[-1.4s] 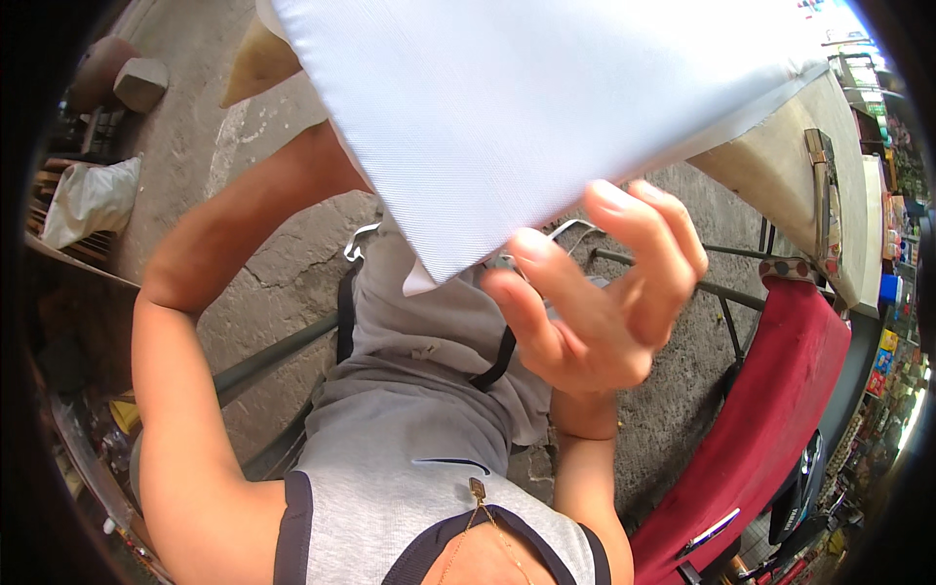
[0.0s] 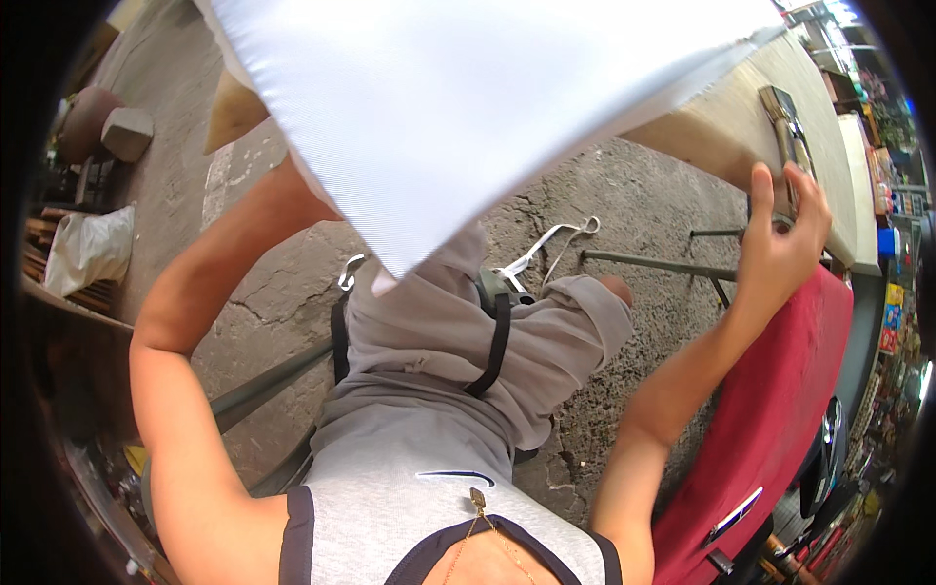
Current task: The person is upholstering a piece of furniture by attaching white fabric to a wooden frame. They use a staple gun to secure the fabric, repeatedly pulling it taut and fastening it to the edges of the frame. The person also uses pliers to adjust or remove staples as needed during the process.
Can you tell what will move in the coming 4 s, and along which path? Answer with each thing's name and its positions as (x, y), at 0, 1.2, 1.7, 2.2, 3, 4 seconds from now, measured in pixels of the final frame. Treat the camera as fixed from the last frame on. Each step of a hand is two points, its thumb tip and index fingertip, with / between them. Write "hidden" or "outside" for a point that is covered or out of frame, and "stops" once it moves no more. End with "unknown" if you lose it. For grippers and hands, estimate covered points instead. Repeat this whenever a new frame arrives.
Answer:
chrome staple gun: (790, 146) (584, 291) (508, 307) (497, 306) (618, 267) (760, 103)
white fabric-covered frame: (483, 88) (479, 111) (480, 126) (476, 128) (473, 94) (470, 41)
left hand: (419, 191)/(428, 125) (420, 164)/(419, 98) (415, 168)/(413, 104) (408, 167)/(406, 107) (406, 149)/(404, 87) (426, 243)/(413, 206)
right hand: (759, 173)/(789, 175) (505, 337)/(528, 280) (475, 320)/(484, 291) (439, 337)/(471, 263) (570, 298)/(603, 268) (753, 111)/(785, 126)

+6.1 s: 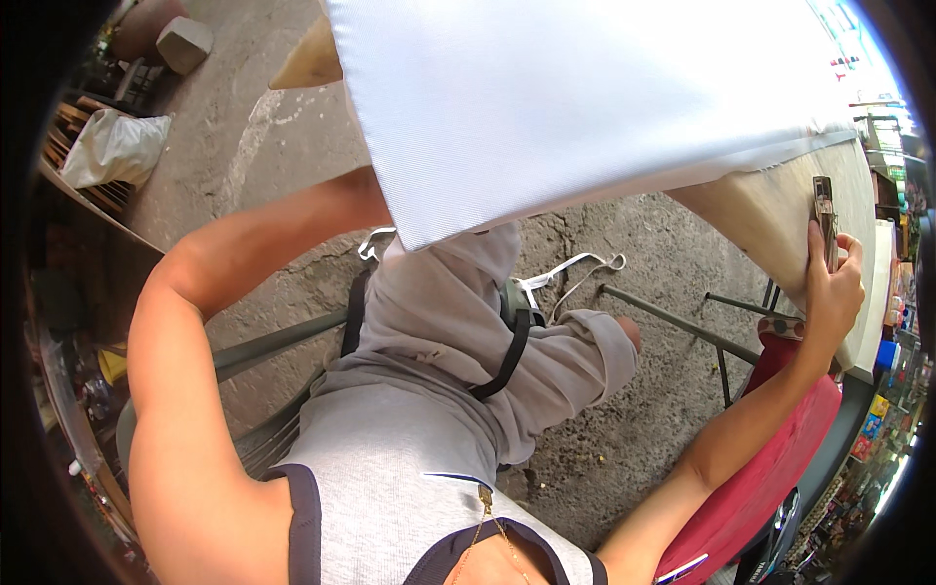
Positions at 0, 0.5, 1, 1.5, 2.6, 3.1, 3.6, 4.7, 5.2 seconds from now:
chrome staple gun: (825, 227) (842, 241) (843, 258) (842, 261) (806, 322) (567, 321) (564, 320) (793, 307) (826, 249)
white fabric-covered frame: (570, 88) (563, 89) (570, 72) (572, 67) (576, 69) (560, 90) (546, 96) (579, 65) (577, 56)
left hand: (459, 181)/(458, 160) (458, 137)/(454, 112) (456, 104)/(453, 76) (458, 92)/(456, 61) (473, 95)/(480, 61) (470, 107)/(480, 74) (451, 110)/(464, 76) (470, 181)/(489, 146) (511, 265)/(497, 234)
right hand: (815, 225)/(836, 246) (834, 234)/(843, 249) (850, 235)/(852, 272) (858, 238)/(849, 270) (782, 352)/(792, 307) (469, 356)/(522, 298) (489, 344)/(512, 312) (791, 309)/(782, 322) (847, 226)/(855, 265)

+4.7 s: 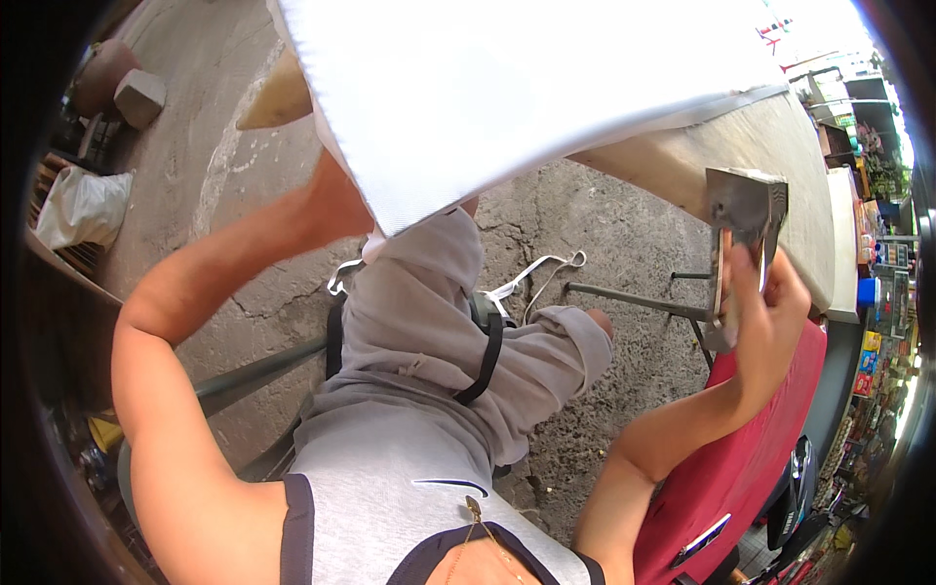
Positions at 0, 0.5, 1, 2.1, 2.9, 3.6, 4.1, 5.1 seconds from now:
chrome staple gun: (740, 249) (770, 197) (767, 197) (768, 197) (768, 195) (774, 190) (690, 258) (548, 280)
white fabric-covered frame: (505, 76) (502, 69) (497, 79) (483, 86) (494, 68) (510, 32) (506, 59) (480, 91)
left hand: (422, 193)/(435, 160) (470, 264)/(453, 238) (490, 251)/(474, 220) (446, 168)/(443, 133) (456, 124)/(458, 85) (450, 125)/(455, 84) (457, 119)/(467, 74) (428, 153)/(448, 105)
right hand: (738, 249)/(733, 265) (785, 170)/(803, 204) (785, 161)/(799, 192) (775, 167)/(796, 208) (785, 162)/(788, 190) (791, 184)/(789, 175) (631, 349)/(677, 243) (457, 324)/(489, 276)

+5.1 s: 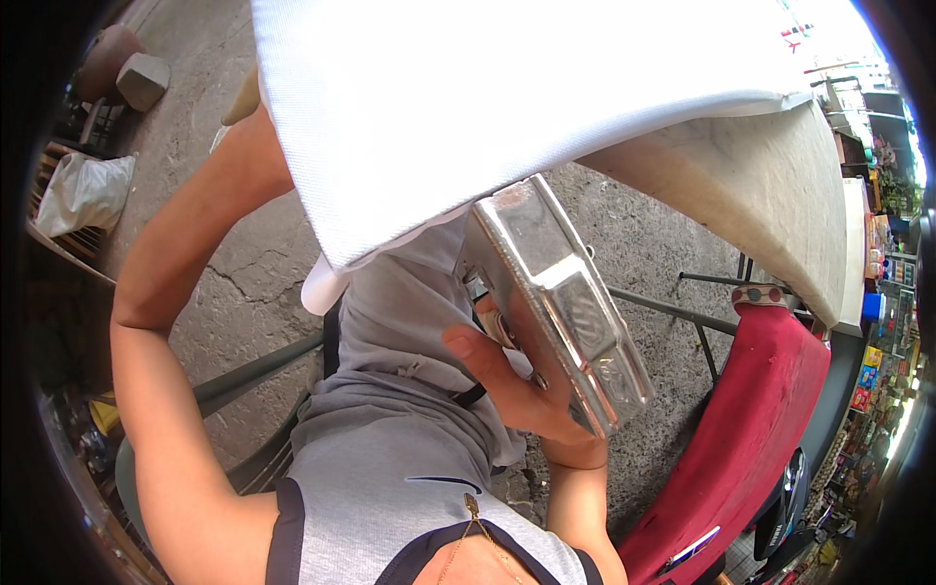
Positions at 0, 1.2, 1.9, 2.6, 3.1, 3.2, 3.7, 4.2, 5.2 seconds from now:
chrome staple gun: (556, 303) (837, 233) (815, 263) (814, 381) (768, 431) stops
white fabric-covered frame: (490, 80) (605, 42) (608, 36) (536, 33) (589, 57) (626, 66) (644, 83) (676, 48) (735, 173)
dark metal pliers: hidden hidden (422, 306) (291, 73) outside outside (201, 145) (201, 155) (204, 213)
left hand: (427, 152)/(451, 97) (600, 251)/(619, 176) (392, 334)/(410, 307) outside outside outside (238, 199)/(256, 121) outside (412, 179)/(307, 178)
right hand: (454, 343)/(491, 293) (816, 219)/(824, 261) (780, 253)/(781, 260) (804, 394)/(816, 396) (745, 380)/(724, 326) (772, 374)/(756, 325) (732, 294)/(709, 267) (798, 277)/(788, 258) (536, 388)/(570, 357)

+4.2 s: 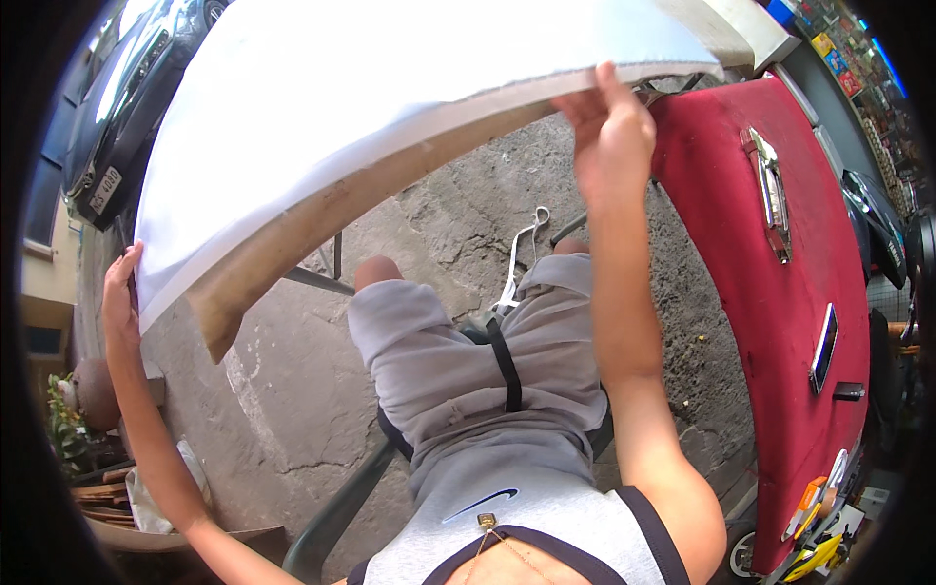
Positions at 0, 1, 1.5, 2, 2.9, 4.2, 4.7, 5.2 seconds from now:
white fabric-covered frame: (366, 66) (421, 108) (438, 115) (438, 115) (446, 129) (486, 42) (531, 19) (483, 60)
dark metal pliers: (199, 380) (195, 381) (553, 236) (515, 184) (510, 181) (479, 185) (471, 184) (467, 188)
left hand: (134, 243)/(148, 244) (233, 330)/(223, 354) (552, 275)/(522, 232) (466, 161)/(474, 116) (496, 78)/(491, 48) (607, 132)/(618, 86) (629, 122)/(640, 79) (478, 223)/(458, 204)
right hand: (601, 73)/(580, 72) (418, 360)/(420, 325) (551, 277)/(517, 275) (524, 196)/(494, 207) (503, 205)/(493, 228) (476, 201)/(468, 214) (471, 200)/(462, 209) (470, 205)/(461, 203)

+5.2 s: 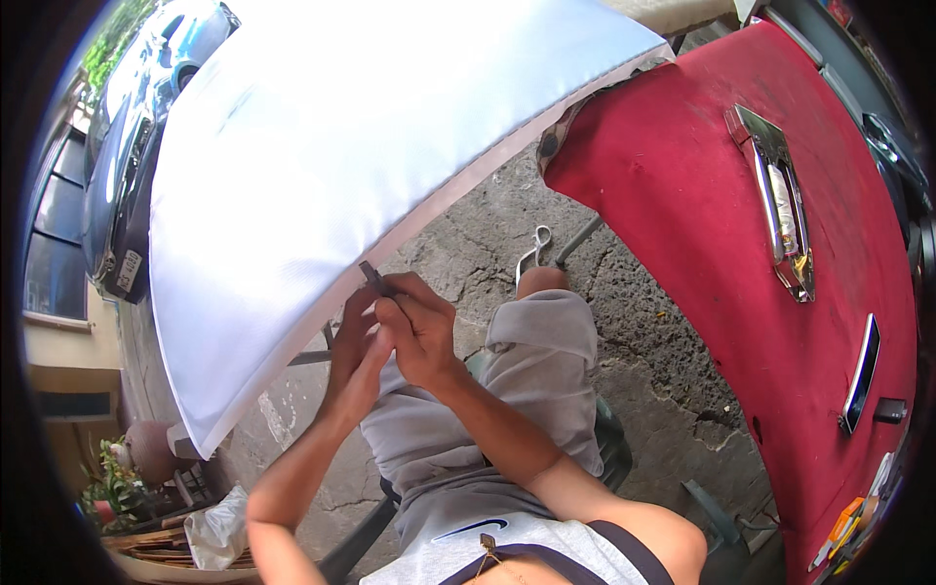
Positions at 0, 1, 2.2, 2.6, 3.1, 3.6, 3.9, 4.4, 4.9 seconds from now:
chrome staple gun: (774, 200) (774, 200) (818, 199) (808, 211) (807, 210) (659, 276) (496, 295) (493, 314) (498, 317)
white fabric-covered frame: (344, 146) (308, 152) (290, 231) (296, 217) (335, 120) (296, 235) (311, 237) (320, 247) (327, 251)
dark metal pliers: (380, 285) (410, 271) (430, 249) (417, 260) (404, 262) (408, 258) (427, 265) hidden hidden
left hand: (389, 328)/(384, 296) (420, 261)/(424, 265) (430, 234)/(425, 218) (419, 247)/(413, 237) (411, 233)/(413, 237) (410, 239)/(406, 224) (434, 241)/(430, 228) (443, 245)/(440, 230) (445, 243)/(444, 227)
right hand: (383, 305)/(379, 300) (466, 285)/(460, 278) (829, 181)/(835, 207) (827, 165)/(845, 206) (809, 168)/(809, 203) (578, 356)/(612, 279) (441, 352)/(462, 310) (446, 351)/(458, 306) (449, 353)/(459, 312)

